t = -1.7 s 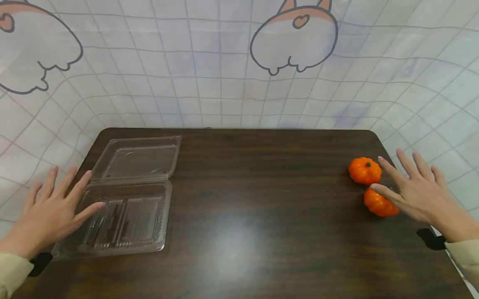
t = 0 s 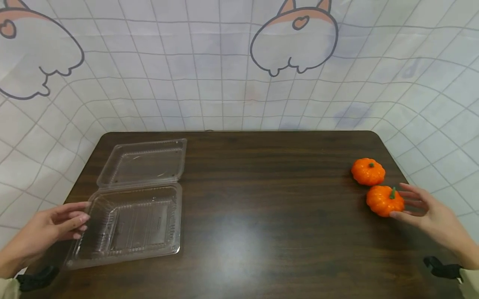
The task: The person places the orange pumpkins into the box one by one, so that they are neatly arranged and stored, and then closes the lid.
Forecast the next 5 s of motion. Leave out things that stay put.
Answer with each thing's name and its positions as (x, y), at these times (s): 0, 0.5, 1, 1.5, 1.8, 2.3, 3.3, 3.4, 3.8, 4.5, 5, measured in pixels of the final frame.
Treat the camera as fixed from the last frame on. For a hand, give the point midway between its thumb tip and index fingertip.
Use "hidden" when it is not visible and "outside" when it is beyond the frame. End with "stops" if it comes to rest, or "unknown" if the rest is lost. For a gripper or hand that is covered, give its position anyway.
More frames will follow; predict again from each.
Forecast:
clear plastic clamshell box: (137, 204) (149, 200) (164, 197) (184, 194) (198, 194) (219, 191) (245, 186) (249, 186) (255, 185) (262, 184) (261, 184)
small orange pumpkin: (385, 201) (384, 196) (386, 196) (381, 192) (374, 190) (356, 177) (303, 170) (298, 171) (282, 178) (260, 190) (250, 196)
left hand: (96, 211) (103, 208) (119, 203) (142, 199) (158, 198) (181, 193) (208, 187) (210, 187) (217, 186) (224, 185) (225, 185)
right hand: (387, 195) (383, 194) (384, 194) (380, 190) (373, 189) (356, 178) (306, 170) (302, 171) (287, 177) (264, 189) (253, 194)

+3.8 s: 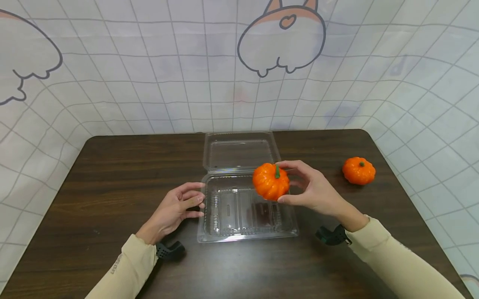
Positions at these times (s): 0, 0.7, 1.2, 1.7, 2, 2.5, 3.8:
small orange pumpkin: (271, 182) (248, 195) (238, 202) (234, 208) (234, 210) stops
right hand: (276, 181) (252, 193) (242, 199) (237, 204) (237, 206) (236, 207) (255, 193)

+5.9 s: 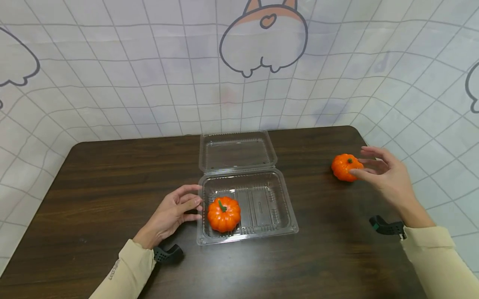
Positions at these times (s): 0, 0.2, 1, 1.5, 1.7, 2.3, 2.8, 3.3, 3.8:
small orange pumpkin: (347, 168) (347, 168) (347, 168) (347, 168) (347, 168) (349, 167) (344, 164) (330, 163) (309, 168)
right hand: (350, 160) (352, 161) (353, 167) (348, 168) (348, 168) (350, 167) (348, 165) (334, 164) (315, 168)

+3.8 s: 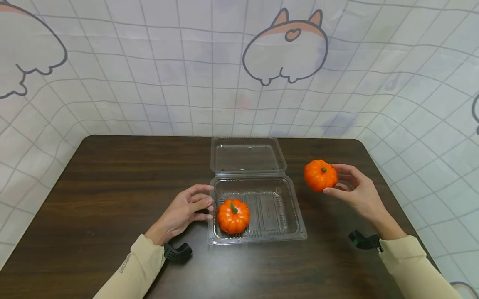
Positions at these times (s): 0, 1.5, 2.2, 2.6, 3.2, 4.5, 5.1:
small orange pumpkin: (320, 176) (286, 193) (279, 196) (275, 201) (269, 206) (269, 213) (269, 213)
right hand: (324, 177) (292, 192) (285, 195) (280, 199) (274, 202) (270, 207) (270, 207)

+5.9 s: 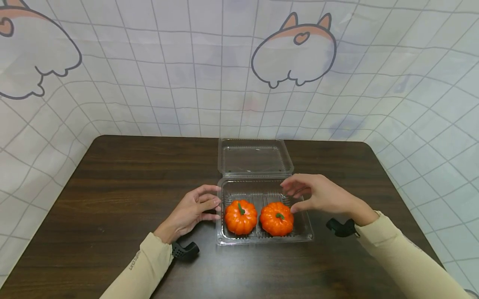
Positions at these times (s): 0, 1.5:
right hand: (284, 198) (301, 152)

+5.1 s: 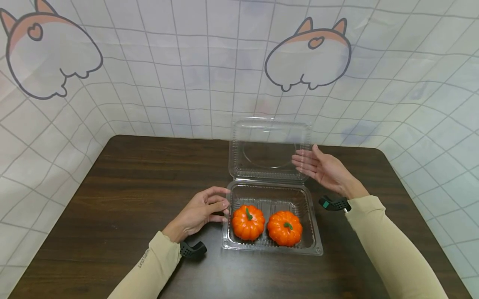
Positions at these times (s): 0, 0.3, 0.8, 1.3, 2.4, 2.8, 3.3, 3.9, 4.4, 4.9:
clear plastic clamshell box: (269, 194) (269, 194) (270, 193) (272, 193) (273, 202) (276, 210) stops
left hand: (229, 197) (230, 197) (230, 197) (231, 195) (231, 195) (230, 196) (231, 196) (229, 198) (231, 212) (231, 225)
right hand: (301, 149) (302, 148) (304, 146) (307, 144) (314, 151) (308, 168) (309, 182) (304, 205) (301, 212) (299, 214)

